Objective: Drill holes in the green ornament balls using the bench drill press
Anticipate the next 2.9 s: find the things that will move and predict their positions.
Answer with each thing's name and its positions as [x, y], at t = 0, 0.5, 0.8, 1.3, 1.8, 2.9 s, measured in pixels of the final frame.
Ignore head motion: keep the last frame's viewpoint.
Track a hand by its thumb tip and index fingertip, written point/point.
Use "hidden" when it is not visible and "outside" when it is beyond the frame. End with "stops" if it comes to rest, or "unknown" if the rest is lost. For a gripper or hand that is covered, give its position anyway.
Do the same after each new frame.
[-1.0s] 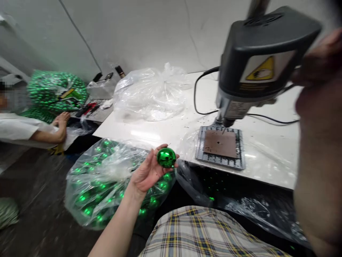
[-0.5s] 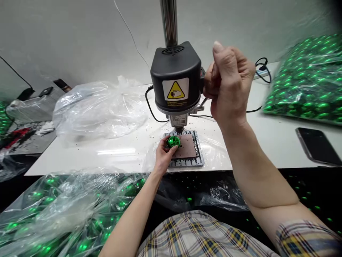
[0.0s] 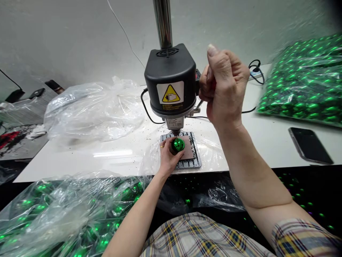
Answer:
drill press feed lever: [205, 93] [205, 93] [207, 101] [206, 108] [206, 108] [203, 119]
right hand: [209, 43]/[215, 81] [214, 41]/[216, 82] [210, 63]/[216, 97] [209, 79]/[216, 110] [208, 77]/[216, 110] [204, 122]/[218, 136]

